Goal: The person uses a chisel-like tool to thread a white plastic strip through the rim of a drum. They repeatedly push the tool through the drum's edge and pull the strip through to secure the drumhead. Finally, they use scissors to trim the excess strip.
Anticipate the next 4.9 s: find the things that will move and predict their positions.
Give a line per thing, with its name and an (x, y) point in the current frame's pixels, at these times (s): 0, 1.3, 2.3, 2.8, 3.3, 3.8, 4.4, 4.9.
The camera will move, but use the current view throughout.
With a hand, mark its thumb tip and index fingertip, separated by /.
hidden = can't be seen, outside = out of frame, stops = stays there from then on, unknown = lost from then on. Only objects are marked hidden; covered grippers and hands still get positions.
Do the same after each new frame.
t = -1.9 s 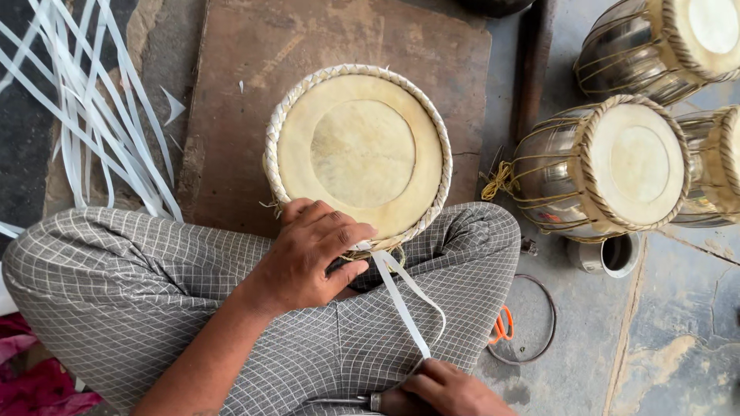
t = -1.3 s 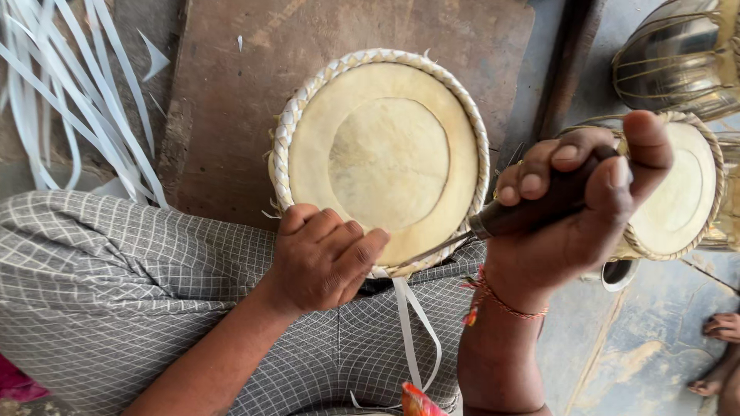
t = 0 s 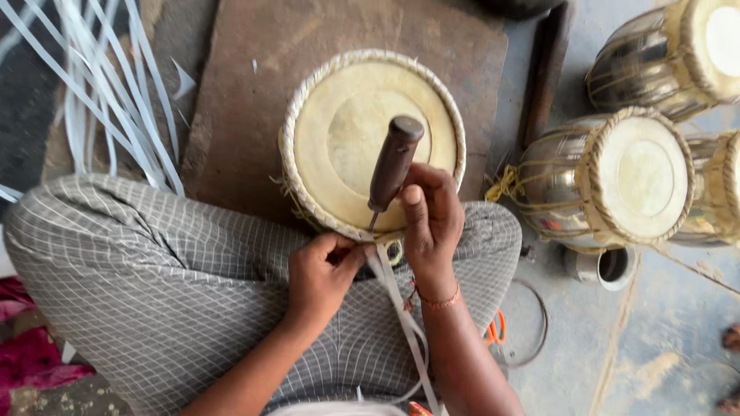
white plastic strip: (407, 324) (371, 318) (381, 314) (331, 311) (335, 308) (333, 310) (337, 345) (343, 349)
left hand: (372, 249)/(362, 253) (317, 278)/(338, 285) (381, 340)/(382, 334) (346, 241)/(345, 239) (350, 246)/(348, 241) (355, 248)/(353, 244) (359, 250)/(350, 243) (369, 265)/(380, 253)
right hand: (412, 191)/(410, 170) (440, 307)/(429, 321) (378, 273)/(374, 274) (323, 367)/(336, 367) (330, 367)/(344, 366) (325, 367)/(341, 364) (389, 146)/(396, 107) (401, 143)/(394, 115)

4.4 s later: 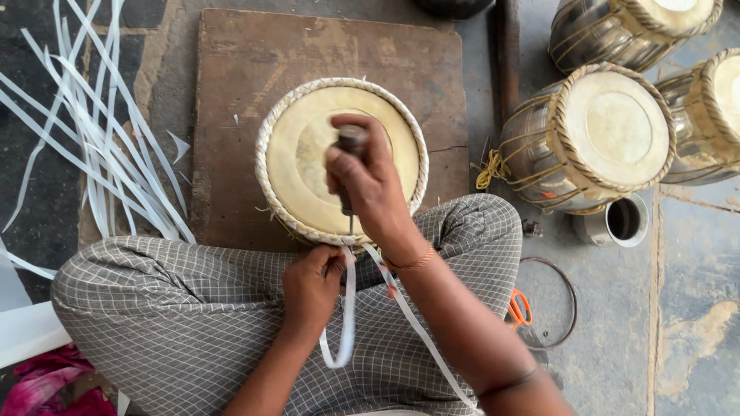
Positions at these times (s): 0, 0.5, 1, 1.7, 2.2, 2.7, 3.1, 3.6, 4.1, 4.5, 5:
wooden-handled awl: (348, 171) (340, 165) (350, 383) (327, 369) (327, 369) (327, 369) (327, 369) (427, 157) (352, 121) (353, 162) (366, 188)
white plastic strip: (342, 347) (337, 344) (338, 294) (341, 166) (390, 156) (379, 195) (397, 139) stops
white plastic strip: (419, 329) (419, 329) (419, 329) (419, 329) (419, 329) (419, 329) (419, 329) (419, 329) (419, 329) (419, 329) (365, 342)
left hand: (347, 255)/(338, 251) (353, 265)/(359, 251) (348, 252)/(337, 226) (351, 250)/(332, 226) (343, 241)/(329, 228) (346, 250)/(337, 235) (358, 258)/(344, 242) (346, 250)/(346, 239) (355, 246)/(351, 239) (354, 248)/(343, 239) (354, 255)/(341, 237)
right hand: (334, 151)/(337, 120) (348, 148)/(343, 127) (379, 393)/(360, 369) (422, 140)/(401, 135) (367, 214)/(365, 204) (355, 213)/(359, 213) (376, 387)/(365, 361) (495, 144)/(495, 133) (387, 166)/(390, 138) (336, 170)/(357, 127) (345, 282)/(359, 282)

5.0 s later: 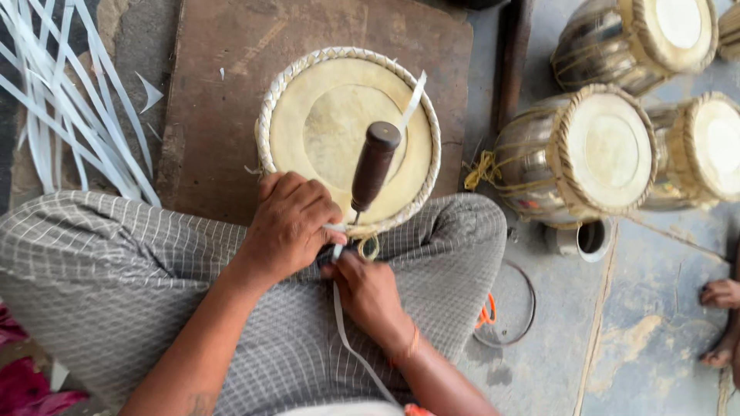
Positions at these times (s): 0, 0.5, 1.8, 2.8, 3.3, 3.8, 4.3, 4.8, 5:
wooden-handled awl: (372, 172) (372, 172) (372, 172) (372, 172) (372, 172) (361, 170) (357, 288) (354, 393) (354, 393)
white plastic strip: (343, 329) (336, 338) (340, 342) (325, 310) (324, 312) (342, 322) (381, 224) (370, 211) (490, 158)
left hand: (346, 240)/(334, 221) (337, 263)/(342, 275) (361, 322)/(367, 311) (340, 248)/(339, 248) (343, 251)/(343, 246) (347, 249)/(364, 234) (341, 248)/(361, 234) (341, 244)/(339, 213) (338, 246)/(342, 216)
right hand: (327, 268)/(342, 269) (334, 327)/(324, 320) (382, 303)/(380, 291) (324, 338)/(328, 348) (377, 361)/(372, 352) (341, 176)/(389, 129) (429, 280)/(430, 247) (362, 232)/(370, 219) (467, 173)/(454, 170)

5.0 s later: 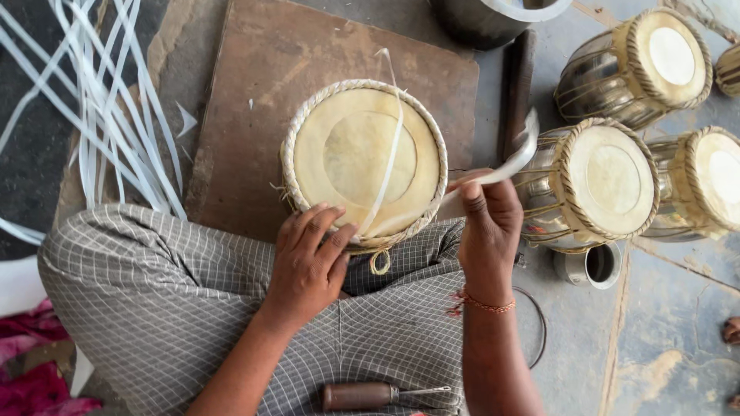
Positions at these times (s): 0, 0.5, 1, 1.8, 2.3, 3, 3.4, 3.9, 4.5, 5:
wooden-handled awl: (370, 395) (370, 395) (370, 395) (464, 193) (427, 166) (430, 160) (453, 217) (417, 310) (387, 321) (395, 374)
white plastic strip: (393, 150) (393, 150) (393, 150) (393, 150) (393, 150) (393, 150) (393, 150) (393, 150) (393, 150) (415, 310)
white plastic strip: (491, 177) (383, 158) (406, 164) stops
left hand: (348, 256)/(353, 228) (360, 257)/(354, 240) (360, 250)/(363, 237) (362, 257)/(360, 250) (365, 257)/(365, 252) (369, 258)/(368, 253) (370, 257)/(368, 247) (364, 247)/(359, 244) (366, 239)/(361, 223) (392, 284)/(391, 278)
right hand: (470, 190)/(458, 187) (383, 224)/(381, 224) (418, 268)/(406, 269) (519, 172)/(515, 165) (462, 138)/(470, 131) (466, 141)/(480, 134) (501, 217)/(522, 209) (428, 359)/(436, 327) (401, 334)/(394, 299) (405, 287)/(391, 290)

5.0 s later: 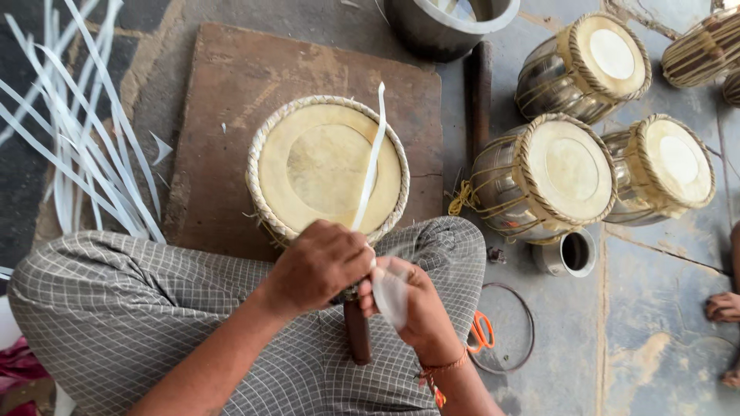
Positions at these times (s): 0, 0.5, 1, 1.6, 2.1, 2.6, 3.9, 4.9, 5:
wooden-handled awl: (357, 327) (357, 327) (357, 327) (357, 327) (353, 305) (338, 308) (374, 341) (374, 341) (378, 354)
white plastic strip: (391, 289) (372, 207) (357, 223) (350, 206) (333, 159) (338, 168) (339, 296) (369, 304) (371, 310)
left hand: (366, 264)/(364, 257) (389, 303)/(383, 281) (390, 305)/(385, 289) (361, 272)/(355, 272) (324, 227)/(312, 227) (340, 234)/(332, 219) (327, 257)/(325, 222) (333, 254)/(328, 239) (335, 253)/(331, 236)
right hand: (382, 270)/(368, 274) (405, 298)/(394, 297) (385, 315)/(377, 306) (386, 292)/(375, 303) (347, 313)/(354, 291) (339, 303)/(332, 285) (358, 270)/(353, 262) (390, 384)/(394, 334) (394, 391)/(394, 350)

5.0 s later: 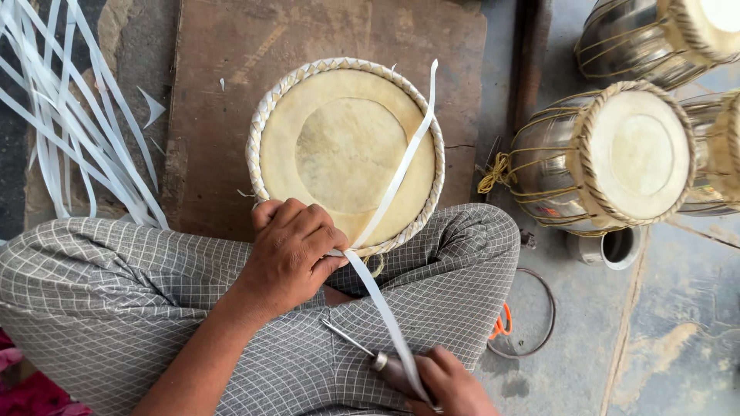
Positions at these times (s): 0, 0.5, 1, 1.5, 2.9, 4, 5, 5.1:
wooden-handled awl: (391, 370) (634, 299) (450, 187) (400, 228) (384, 318) (379, 335) (368, 333) (365, 331)
white plastic strip: (390, 324) (390, 324) (390, 324) (390, 324) (390, 324) (364, 291) (366, 320) (366, 320)
white plastic strip: (406, 162) (406, 162) (406, 162) (406, 162) (406, 162) (492, 281) (358, 146) (359, 145)
left hand: (349, 263)/(346, 246) (349, 252)/(349, 252) (359, 252)/(353, 245) (359, 247)/(352, 241) (362, 265)/(370, 256) (379, 272)/(376, 250) (345, 231)/(326, 231) (347, 228)/(329, 229)
right hand: (403, 401)/(407, 355) (708, 292)/(686, 273) (540, 199)/(549, 159) (440, 297)/(458, 270) (396, 330)/(387, 287) (504, 337)/(491, 333) (364, 332)/(373, 294) (360, 334)/(368, 292)

